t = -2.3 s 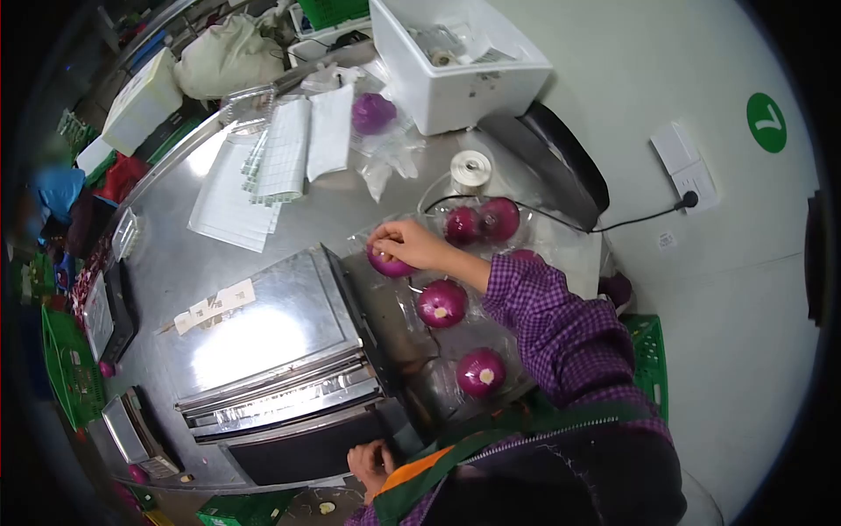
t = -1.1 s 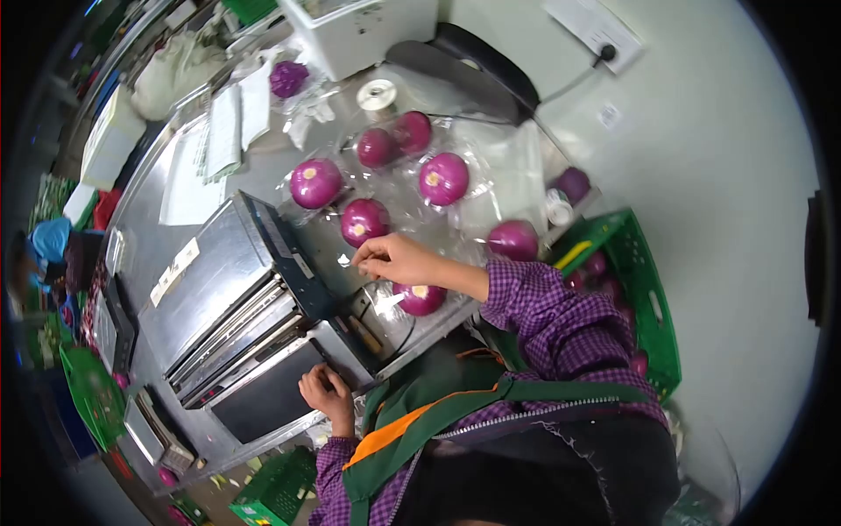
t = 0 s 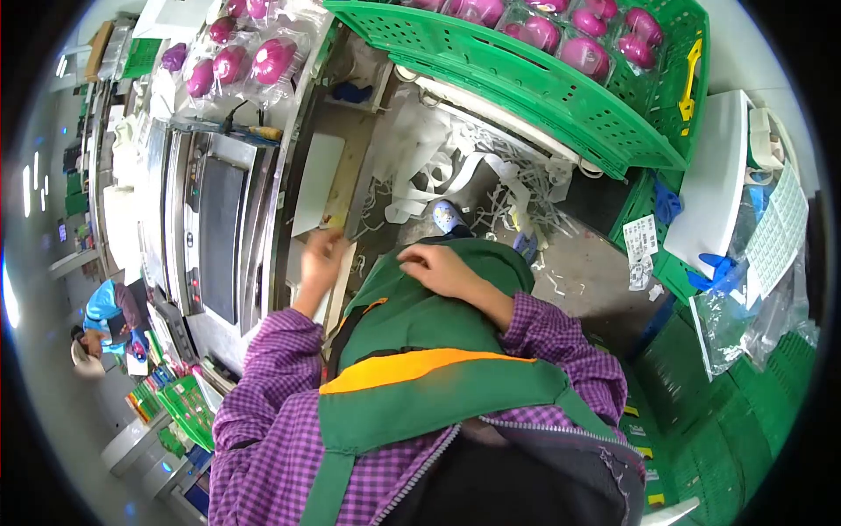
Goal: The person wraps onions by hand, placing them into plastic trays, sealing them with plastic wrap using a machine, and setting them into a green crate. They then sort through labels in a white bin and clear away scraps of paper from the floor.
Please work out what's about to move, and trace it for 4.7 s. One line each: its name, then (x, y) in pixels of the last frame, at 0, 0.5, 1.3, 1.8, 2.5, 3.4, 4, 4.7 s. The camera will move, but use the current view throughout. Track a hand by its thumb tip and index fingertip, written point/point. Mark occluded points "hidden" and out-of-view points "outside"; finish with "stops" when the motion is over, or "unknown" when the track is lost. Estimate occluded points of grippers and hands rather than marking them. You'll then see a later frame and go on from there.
white foam bin: (171, 16) (171, 16) (171, 16) (171, 16) (171, 16) (171, 16) outside outside
left hand: (344, 246)/(338, 233) (451, 337)/(441, 324) (471, 331)/(466, 310) (439, 288)/(432, 280) (313, 232)/(315, 228) (205, 109)/(214, 105) (170, 56)/(180, 56) (158, 24)/(162, 30)
right hand: (408, 268)/(407, 258) (543, 307)/(541, 297) (562, 291)/(562, 289) (529, 259)/(526, 248) (303, 166)/(304, 165) outside outside outside

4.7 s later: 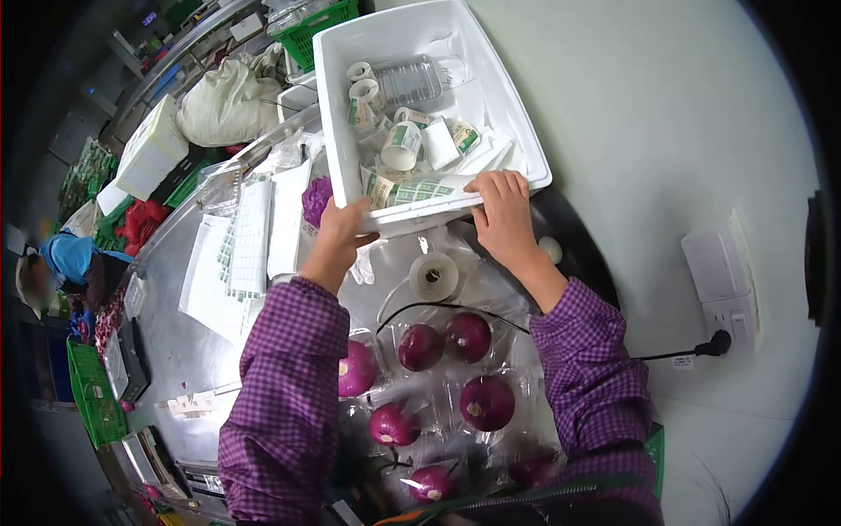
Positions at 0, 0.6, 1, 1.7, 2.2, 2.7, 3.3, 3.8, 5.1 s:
clear plastic tray: (407, 84) (407, 84) (407, 84) (378, 80) (365, 95) stops
thin label roll: (363, 118) (363, 118) (363, 118) (363, 118) (378, 118) (369, 126) (364, 129) (367, 134) (370, 140)
left hand: (365, 197)/(357, 192) (366, 221)/(354, 202) (365, 224)/(354, 204) (363, 228)/(354, 207) (367, 235)/(351, 204) (370, 238)/(352, 207) (368, 238)/(351, 208) (369, 239)/(352, 209) (367, 231)/(353, 205)
right hand: (479, 207)/(475, 189) (480, 218)/(475, 201) (480, 224)/(475, 204) (411, 103)/(421, 90) (392, 125)/(399, 108) (393, 128)/(387, 122) (381, 128)/(376, 113) (382, 119)/(377, 123) (383, 106)/(382, 110)

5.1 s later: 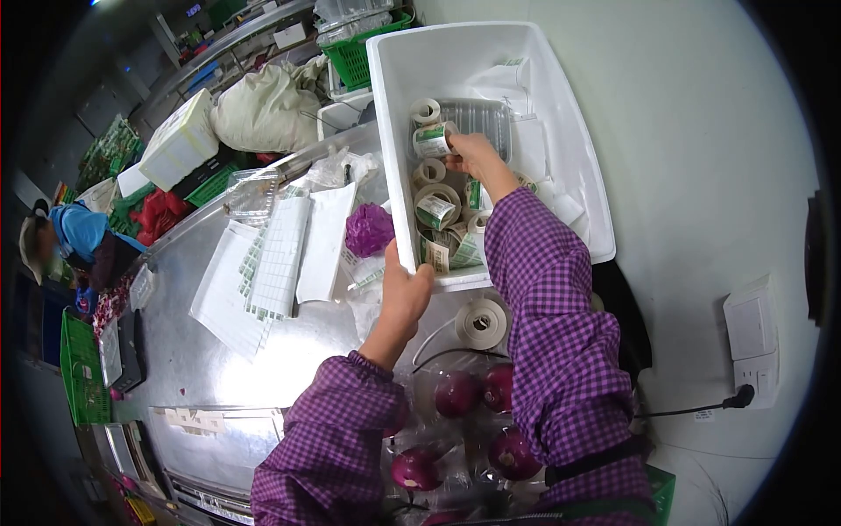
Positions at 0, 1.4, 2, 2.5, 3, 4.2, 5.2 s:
white foam bin: (486, 155) (479, 156) (482, 156) (485, 161) (485, 163) (491, 173) (488, 165)
small label roll: (426, 113) (419, 141) (440, 140) (448, 150) stops
green and white label roll: (434, 139) hidden hidden hidden (505, 162) stops
right hand: (448, 139)/(445, 143) (436, 137)/(431, 125) (455, 137)/(448, 127) (447, 118)/(456, 108) (478, 173)/(474, 172) (453, 208)/(454, 191) (454, 181)/(453, 192)

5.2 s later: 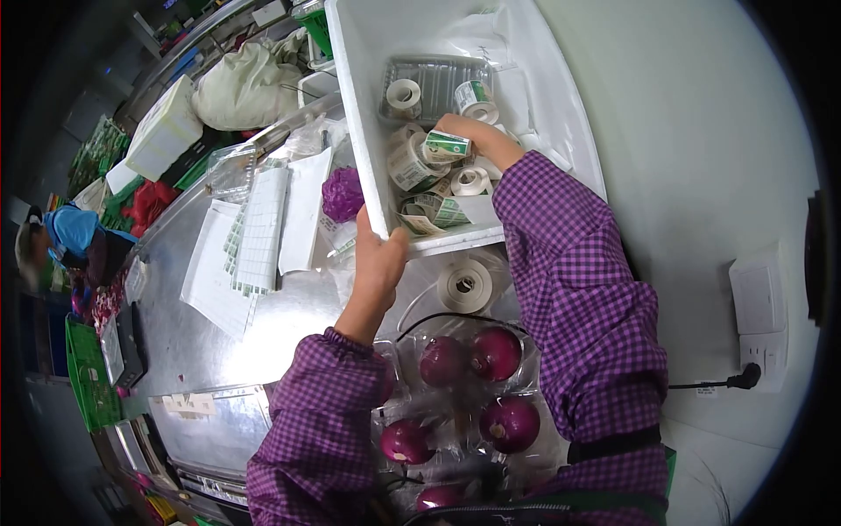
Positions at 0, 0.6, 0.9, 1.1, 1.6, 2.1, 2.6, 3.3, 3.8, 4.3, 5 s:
right hand: (429, 136)/(429, 148) (430, 134)/(427, 146) (436, 157)/(429, 146) (435, 150)/(425, 142) (411, 132)/(405, 127) (412, 141)/(399, 128) (415, 128)/(406, 126) (419, 119)/(417, 116) (475, 99)/(467, 83) (487, 116)/(477, 95) (487, 79)/(495, 78)

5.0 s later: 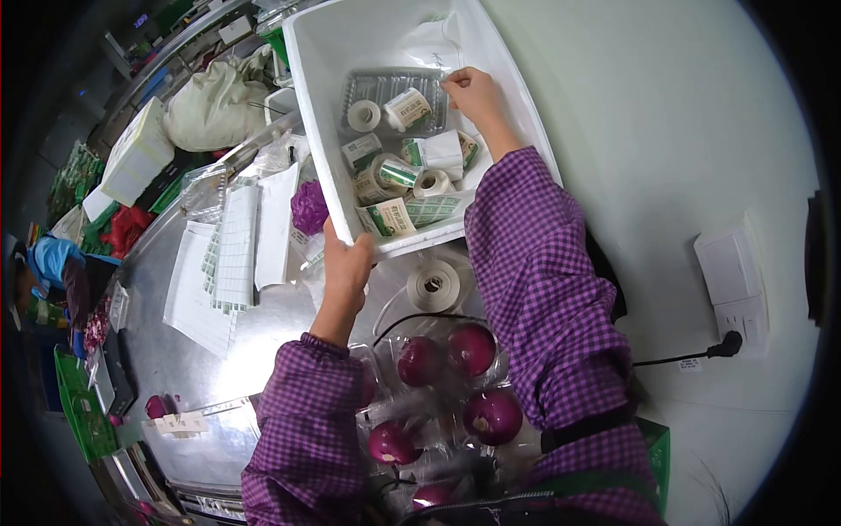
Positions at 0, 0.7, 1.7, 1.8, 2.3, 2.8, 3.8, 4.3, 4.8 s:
green and white label roll: (432, 184) (433, 189) (428, 186) (425, 184) (425, 194) (435, 202) hidden hidden hidden
large label roll with loose strip: (388, 218) (388, 218) (388, 218) (388, 218) (388, 218) (388, 218) (393, 222) (403, 212) (397, 200)
right hand: (441, 85)/(449, 84) (457, 215)/(461, 214) (442, 191)/(435, 187) (437, 187)/(435, 186) (424, 176)/(443, 189) (417, 181)/(424, 165) (408, 209)/(408, 201) (418, 192)/(414, 182) (414, 180)/(413, 184)

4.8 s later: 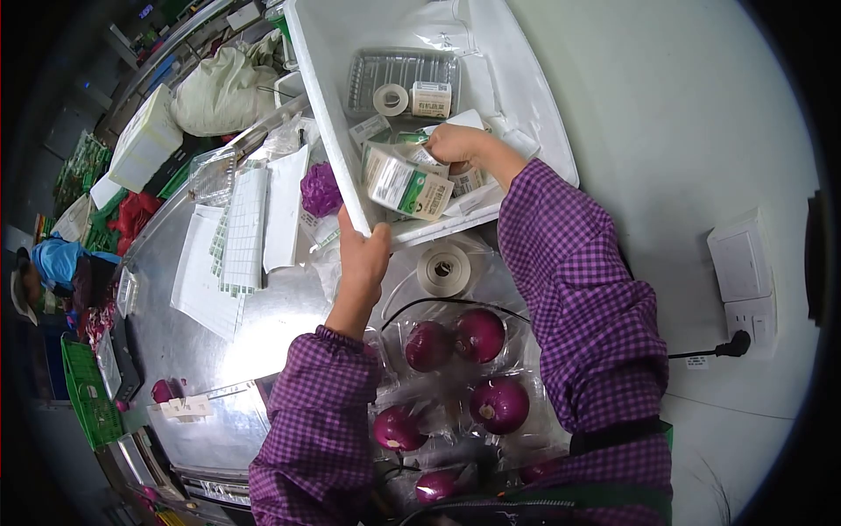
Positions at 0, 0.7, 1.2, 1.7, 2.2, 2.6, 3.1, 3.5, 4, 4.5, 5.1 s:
white foam bin: (427, 109) (426, 113) (424, 107) (427, 107) (428, 114) (437, 118) (442, 165) (421, 188) stops
large label roll with loose strip: (409, 181) (412, 160) (409, 158) (409, 158) (411, 152) (416, 173) hidden hidden hidden hidden hidden
left hand: (381, 226)/(361, 202) (381, 225)/(361, 203) (380, 225)/(359, 202) (383, 225)/(361, 202) (381, 225)/(361, 201) (383, 221)/(363, 198) (325, 214)/(324, 212) (190, 493)/(180, 466) outside outside outside
right hand: (426, 162)/(425, 167) (422, 153)/(423, 156) (419, 152)/(423, 157) (420, 150)/(421, 159) (416, 148)/(417, 152) (432, 162)/(429, 159) (425, 103)/(427, 103) (487, 123)/(482, 114) (429, 362)/(422, 352) outside/(378, 525) outside

